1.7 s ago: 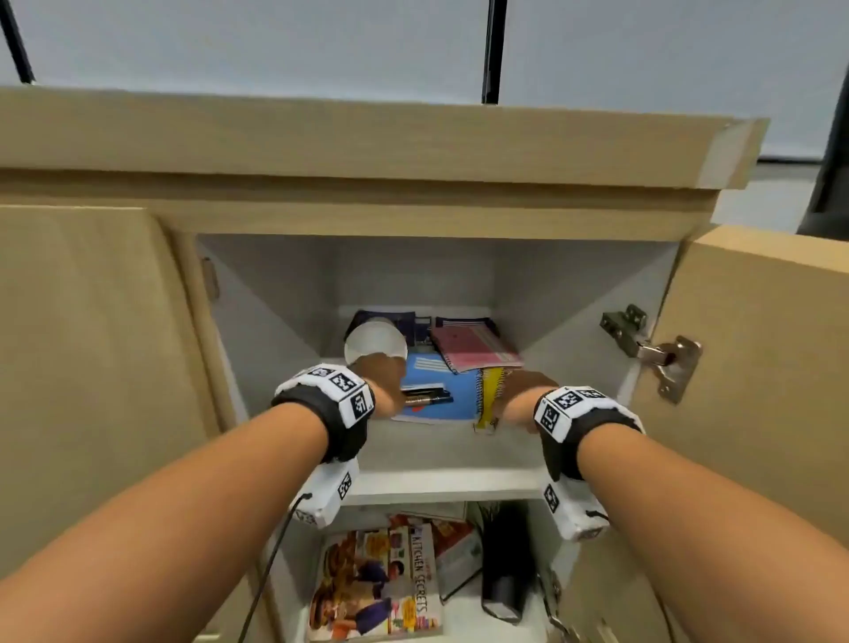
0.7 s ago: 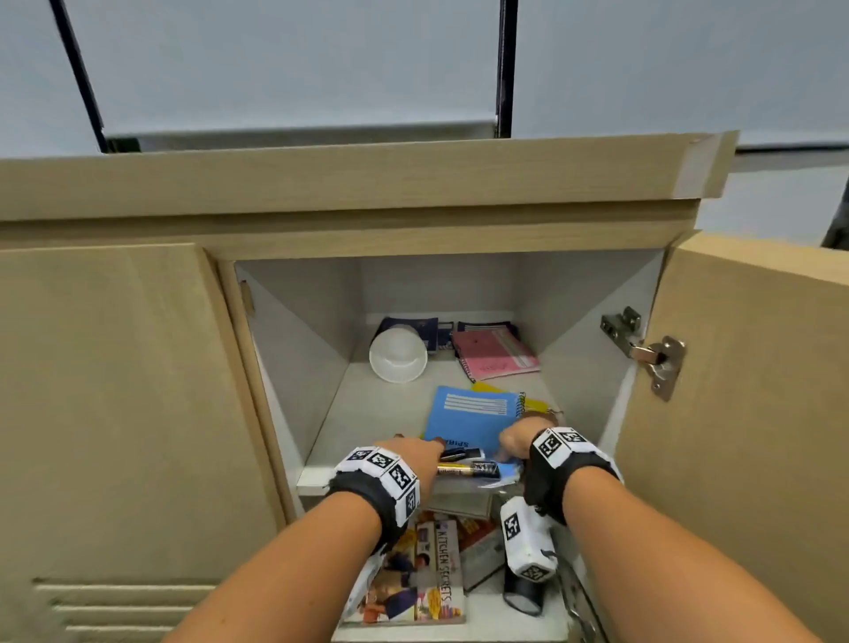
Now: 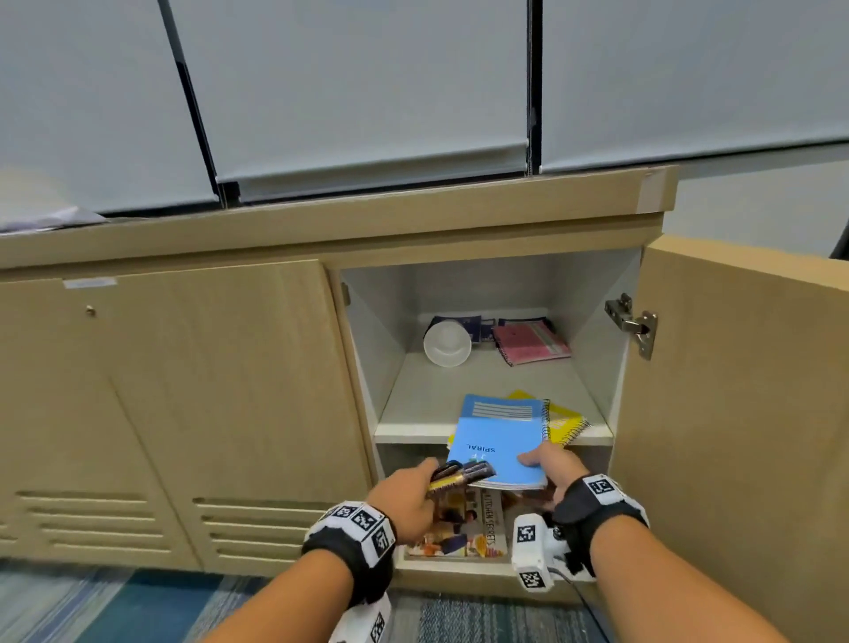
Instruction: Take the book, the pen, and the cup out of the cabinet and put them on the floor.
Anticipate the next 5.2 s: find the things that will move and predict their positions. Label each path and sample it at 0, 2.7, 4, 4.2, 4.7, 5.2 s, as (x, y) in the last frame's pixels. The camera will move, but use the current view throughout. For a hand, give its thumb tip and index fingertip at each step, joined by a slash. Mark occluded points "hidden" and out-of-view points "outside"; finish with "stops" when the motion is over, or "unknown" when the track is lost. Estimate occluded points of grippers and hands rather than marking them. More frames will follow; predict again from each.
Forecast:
white cup: (447, 343) (447, 343) (456, 366) (453, 387) (405, 473) outside
bunch of pens: (460, 475) hidden hidden hidden outside outside
light blue and yellow notebooks: (500, 439) hidden hidden hidden outside outside
pink spiral notebook: (531, 341) (531, 341) (523, 369) (527, 392) (478, 465) outside
left hand: (428, 499)/(440, 477) (464, 486)/(469, 494) (428, 366)/(429, 357) (423, 372)/(426, 374) (394, 474)/(390, 456) outside
right hand: (514, 468)/(517, 466) (478, 457)/(473, 463) (520, 407)/(514, 395) (524, 440)/(516, 410) (462, 525)/(458, 504) (448, 622)/(444, 597)

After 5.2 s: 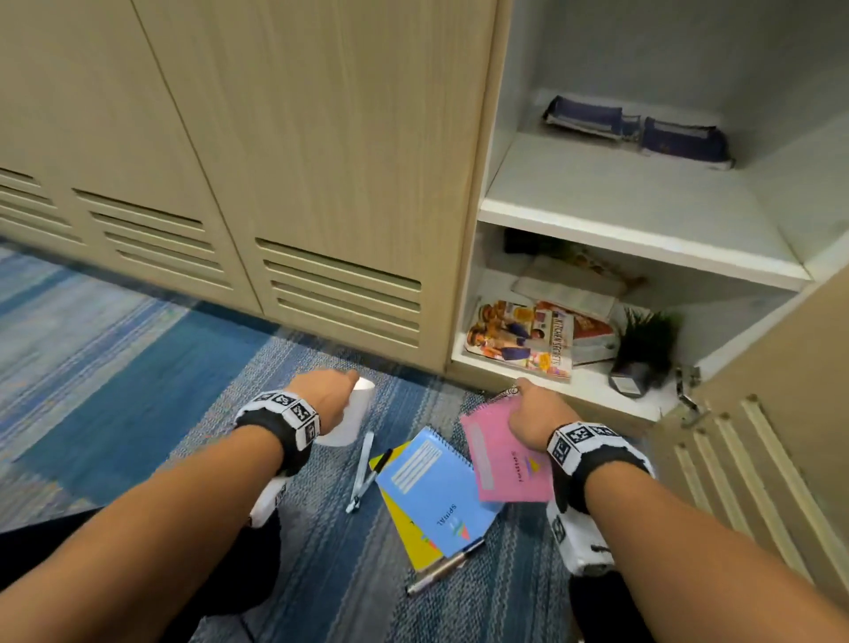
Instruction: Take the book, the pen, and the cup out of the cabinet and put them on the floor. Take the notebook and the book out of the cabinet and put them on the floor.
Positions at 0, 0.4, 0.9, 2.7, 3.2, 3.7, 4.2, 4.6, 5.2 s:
white cup: (349, 412) (346, 371) (349, 391) hidden hidden hidden hidden hidden hidden
pink spiral notebook: (508, 452) (463, 421) stops
pair of dark blue notebooks: (589, 118) (589, 118) (589, 118) hidden hidden (567, 132) (555, 171) (544, 192) (538, 211)
dark blue spiral notebook: (686, 141) (686, 141) (686, 141) hidden hidden (670, 163) (686, 196) (688, 221) (694, 245)
left hand: (340, 399)/(343, 385) (341, 388)/(342, 375) (357, 398)/(362, 391) unknown
right hand: (522, 412)/(515, 390) (506, 413)/(522, 414) (509, 429)/(498, 435) unknown

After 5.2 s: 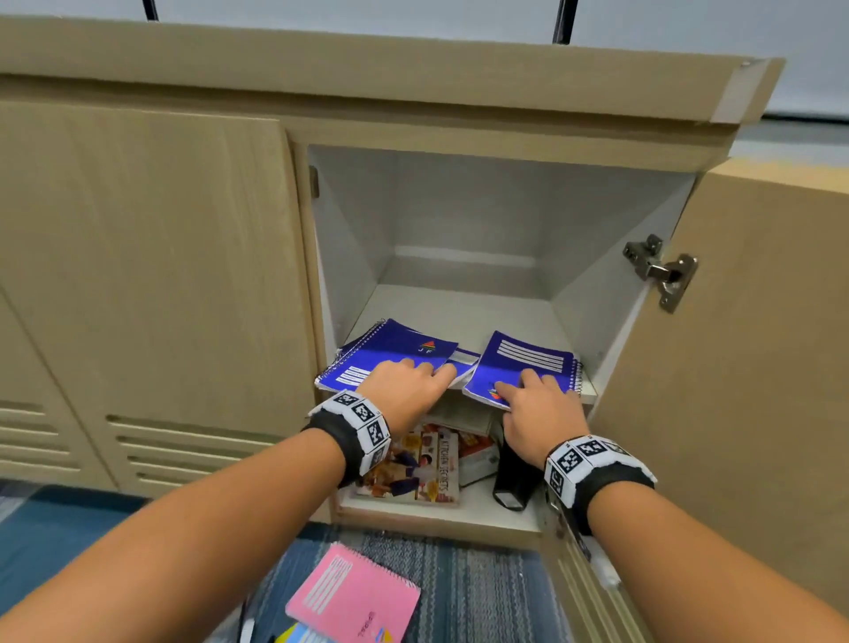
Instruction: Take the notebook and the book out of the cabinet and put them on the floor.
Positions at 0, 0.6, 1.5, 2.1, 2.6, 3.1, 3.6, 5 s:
pair of dark blue notebooks: (393, 357) (338, 622) outside stops
dark blue spiral notebook: (525, 369) (494, 622) outside stops
Kitchen Secrets book: (413, 465) (413, 465) (413, 465) (413, 465) (405, 468) (395, 502) (367, 558) outside
orange and white book: (478, 456) (478, 456) (478, 456) (478, 456) (473, 449) (460, 459) (444, 473) outside
left hand: (422, 393)/(441, 366) (330, 568)/(342, 536) (343, 635)/(357, 623) (392, 525)/(395, 526) (413, 534)/(421, 473) (379, 548)/(398, 522) (348, 598)/(366, 577) outside
right hand: (508, 408)/(500, 382) (481, 607)/(482, 595) (459, 594)/(462, 586) (473, 522)/(477, 523) (458, 490)/(464, 481) (457, 530)/(459, 492) (456, 521)/(452, 490) outside

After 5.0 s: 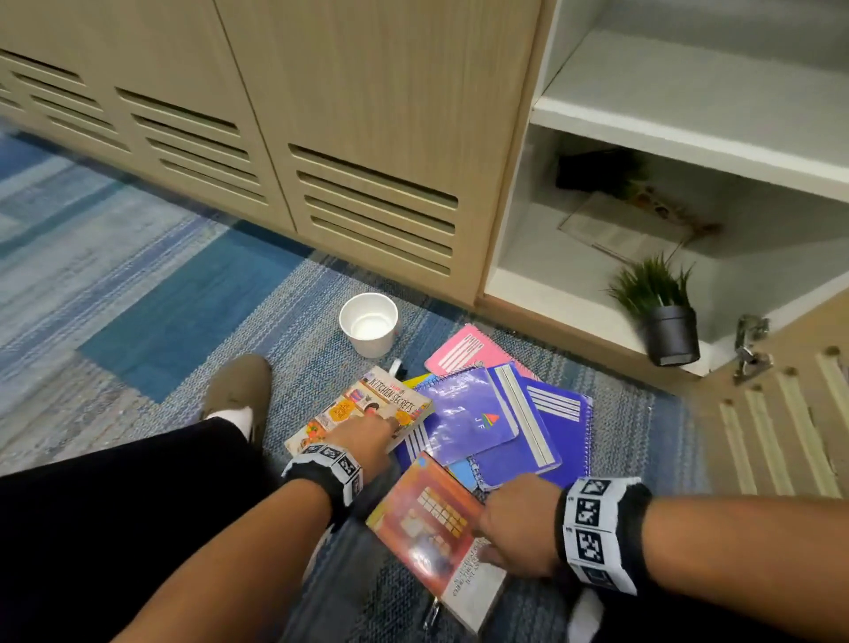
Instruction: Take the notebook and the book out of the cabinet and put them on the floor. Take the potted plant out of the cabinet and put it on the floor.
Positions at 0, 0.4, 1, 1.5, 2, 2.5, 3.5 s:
cream cookbook: (624, 229) (624, 229) (624, 229) (629, 231) (592, 253) (544, 321) (432, 438)
grass plant in black pot: (661, 313) (661, 313) (661, 313) (661, 279) (661, 289) (631, 345) (626, 388)
left hand: (385, 451)/(386, 435) (460, 399)/(460, 395) (569, 272)/(566, 270) (609, 269)/(617, 237) (611, 312)/(592, 277) (551, 353)/(572, 327) (426, 403)/(406, 393)
right hand: (483, 543)/(495, 527) (546, 397)/(548, 398) (628, 277)/(655, 255) (655, 297)/(663, 271) (652, 308)/(656, 279) (616, 326)/(621, 297) (635, 362)/(633, 358)

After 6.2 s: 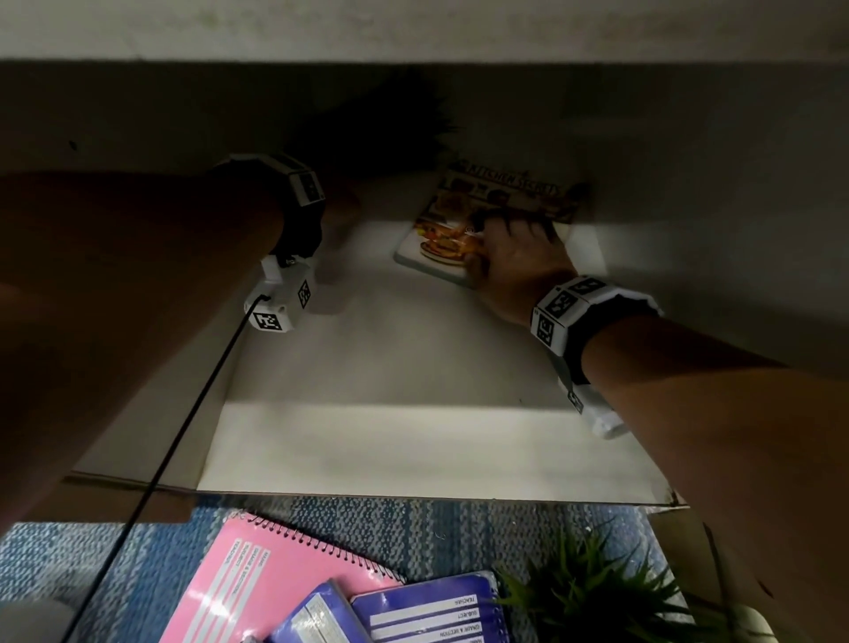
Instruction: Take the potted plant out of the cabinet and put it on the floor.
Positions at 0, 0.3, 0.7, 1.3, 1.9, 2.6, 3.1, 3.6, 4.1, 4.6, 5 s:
grass plant in black pot: (375, 133) (381, 134) (394, 164) (382, 241) hidden hidden outside outside outside outside outside
Kitchen Secrets book: (488, 219) (489, 222) (489, 222) (506, 260) (450, 375) outside outside outside outside outside outside
left hand: (355, 200)/(347, 141) (366, 183)/(338, 118) (377, 207)/(353, 100) (386, 304)/(340, 225) outside outside outside outside outside outside outside
right hand: (474, 257)/(486, 223) (474, 258)/(488, 229) (468, 260)/(479, 225) (441, 326)/(466, 281) (424, 497)/(394, 440) outside outside outside outside outside outside/(574, 631)

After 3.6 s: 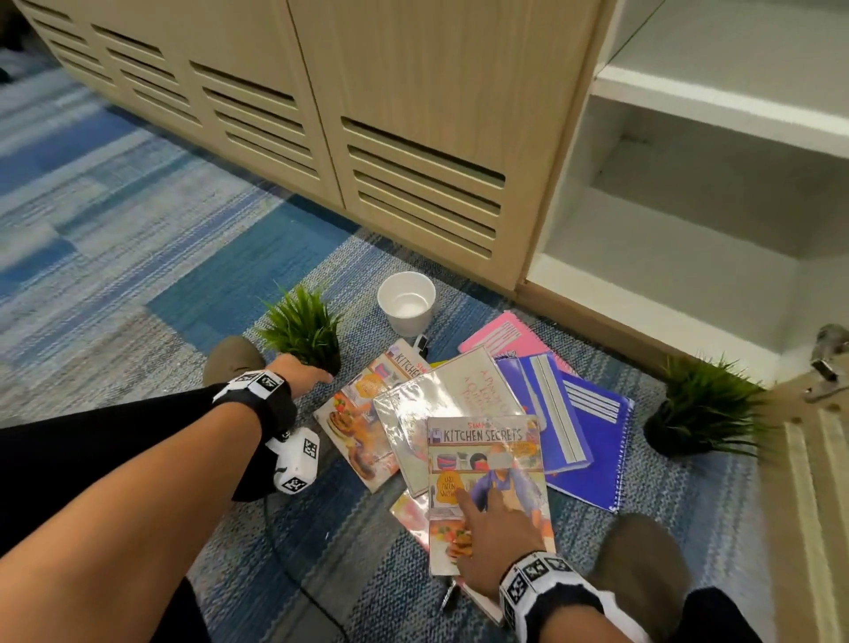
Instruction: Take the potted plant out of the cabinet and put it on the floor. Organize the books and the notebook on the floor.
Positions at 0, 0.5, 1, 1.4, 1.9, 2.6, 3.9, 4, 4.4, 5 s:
Kitchen Secrets book: (370, 414) (370, 414) (370, 414) (370, 414) (370, 414) (370, 414) (370, 414) (370, 414) (370, 411) (369, 432)
grass plant in black pot: (700, 410) (700, 410) (700, 410) (702, 400) (615, 330) (322, 301) (318, 320) stops
grass plant in black pot: (304, 331) (304, 331) (304, 331) (308, 329) (278, 322) (258, 341) (260, 351) stops
left hand: (336, 375)/(304, 376) (390, 398)/(382, 402) (396, 382)/(388, 384) (304, 368)/(294, 324) (262, 344)/(269, 339) (241, 367)/(247, 361) (388, 398)/(389, 393) (384, 418)/(385, 419) (341, 423)/(325, 405) (354, 432)/(331, 415)
right hand: (460, 555)/(460, 487) (465, 574)/(449, 523) (592, 421)/(590, 399) (653, 444)/(692, 400) (609, 337)/(612, 337) (325, 314)/(324, 317) (561, 452)/(562, 447) (542, 487)/(557, 486) (512, 520)/(537, 495) (512, 508)/(532, 490)

